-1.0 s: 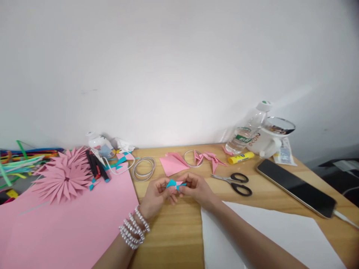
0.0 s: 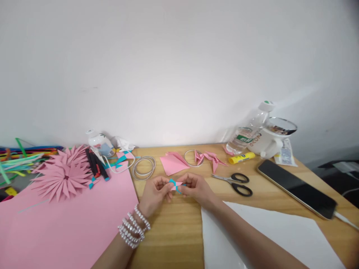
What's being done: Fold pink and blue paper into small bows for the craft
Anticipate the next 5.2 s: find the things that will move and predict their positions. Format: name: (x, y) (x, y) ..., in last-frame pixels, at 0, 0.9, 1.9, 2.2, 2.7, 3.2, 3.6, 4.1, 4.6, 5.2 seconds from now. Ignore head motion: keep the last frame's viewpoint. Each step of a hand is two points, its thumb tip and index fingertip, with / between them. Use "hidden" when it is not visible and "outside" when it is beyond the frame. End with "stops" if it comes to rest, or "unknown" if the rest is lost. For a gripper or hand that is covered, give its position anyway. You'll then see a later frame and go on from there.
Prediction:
small pink and blue folded paper bow: (176, 185) (176, 179) (172, 182) (172, 182) (171, 183) (172, 182) (173, 180) stops
left hand: (178, 184)/(174, 188) (179, 185)/(181, 186) (177, 183)/(176, 189) (175, 181)/(174, 188) (174, 183)/(173, 189) (176, 183)/(175, 189) (177, 183)/(176, 187) (179, 190)/(178, 183) (174, 183)/(177, 188) (177, 184)/(175, 186)
right hand: (178, 190)/(179, 185) (186, 182)/(179, 174) (178, 186)/(178, 187) (178, 187)/(178, 189) (178, 189)/(175, 190) (177, 191)/(177, 189) (179, 188)/(180, 186) stops

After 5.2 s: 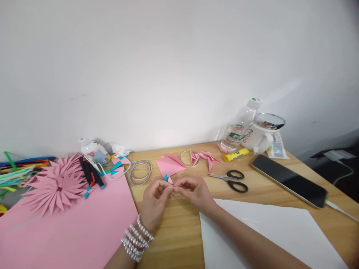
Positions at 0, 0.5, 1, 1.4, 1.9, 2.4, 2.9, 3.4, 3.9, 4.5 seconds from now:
small pink and blue folded paper bow: (169, 181) (169, 184) (171, 187) (171, 188) (170, 188) (170, 190) (171, 186) (171, 183) (170, 186) (170, 182)
left hand: (173, 187)/(172, 189) (175, 188)/(169, 178) (173, 187)/(172, 184) (176, 190)/(172, 186) (174, 189)/(171, 187) (173, 189)/(172, 185) (171, 186)/(177, 185) (176, 188)/(176, 188) (167, 187)/(173, 188) (172, 188)/(173, 181)
right hand: (174, 189)/(175, 190) (175, 187)/(172, 186) (176, 189)/(174, 187) (175, 190)/(176, 190) (176, 190)/(174, 186) (177, 191)/(174, 189) (176, 184)/(175, 189) (177, 182)/(175, 180) (176, 188)/(170, 186) (175, 187)/(175, 191)

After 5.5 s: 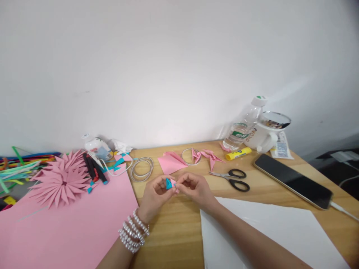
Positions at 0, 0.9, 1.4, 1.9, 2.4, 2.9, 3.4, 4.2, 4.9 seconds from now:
small pink and blue folded paper bow: (171, 184) (171, 185) (175, 182) (175, 182) (176, 184) (177, 184) (180, 183) (177, 184) (171, 185)
left hand: (178, 189)/(175, 184) (176, 185)/(174, 187) (174, 182)/(177, 189) (175, 183)/(176, 186) (177, 185)/(175, 189) (176, 188)/(180, 184) (172, 188)/(180, 185) (177, 187)/(176, 177) (172, 184)/(173, 184)
right hand: (177, 185)/(179, 187) (176, 185)/(180, 189) (178, 180)/(179, 180) (175, 183)/(176, 184) (175, 182)/(174, 185) (177, 179)/(176, 184) (178, 178)/(178, 184) (177, 182)/(178, 182) (176, 190)/(172, 192)

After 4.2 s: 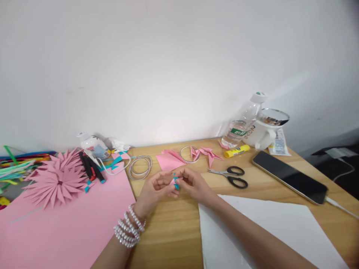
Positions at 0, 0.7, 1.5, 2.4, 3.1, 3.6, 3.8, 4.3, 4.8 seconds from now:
small pink and blue folded paper bow: (176, 182) (169, 184) (168, 184) (169, 184) (169, 182) (169, 181) (169, 183) (169, 184) (170, 186)
left hand: (175, 185)/(175, 176) (171, 183)/(172, 182) (172, 185)/(171, 184) (172, 184)/(172, 185) (173, 186)/(170, 185) (173, 184)/(172, 181) (173, 185)/(172, 181) (174, 187)/(174, 181) (174, 185)/(171, 186)
right hand: (176, 181)/(176, 181) (175, 189)/(171, 191) (172, 187)/(172, 192) (173, 185)/(175, 188) (175, 185)/(174, 182) (174, 184)/(176, 188) (173, 184)/(177, 189) (173, 184)/(177, 189) (173, 186)/(176, 185)

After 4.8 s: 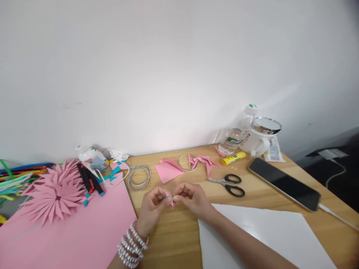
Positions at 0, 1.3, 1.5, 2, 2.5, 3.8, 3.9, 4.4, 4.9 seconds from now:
left hand: (174, 198)/(171, 199) (172, 196)/(170, 196) (172, 195)/(173, 191) (175, 201)/(171, 201) (171, 195)/(171, 194) (170, 194)/(172, 194) (170, 194)/(173, 193) (170, 195)/(170, 190) (172, 196)/(171, 193)

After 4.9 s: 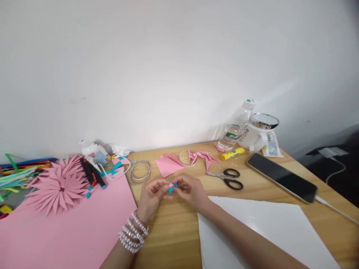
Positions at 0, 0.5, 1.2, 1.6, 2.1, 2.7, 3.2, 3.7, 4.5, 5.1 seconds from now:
small pink and blue folded paper bow: (172, 188) (172, 187) (173, 188) (173, 187) (171, 185) (173, 186) (173, 186) (170, 188) (162, 179) (165, 181)
left hand: (171, 187)/(170, 185) (171, 187)/(171, 186) (171, 187)/(171, 187) (172, 188)/(171, 185) (172, 188)/(169, 183) (175, 189)/(170, 184) (176, 189)/(173, 185) (174, 190)/(170, 182) (164, 182)/(162, 172) (165, 185)/(164, 173)
right hand: (175, 188)/(173, 186) (174, 188)/(174, 187) (174, 189)/(174, 187) (174, 188)/(171, 186) (177, 185)/(174, 187) (177, 187)/(172, 188) (177, 189)/(173, 192) (175, 191)/(169, 191) (188, 180)/(180, 176) (204, 164)/(205, 167)

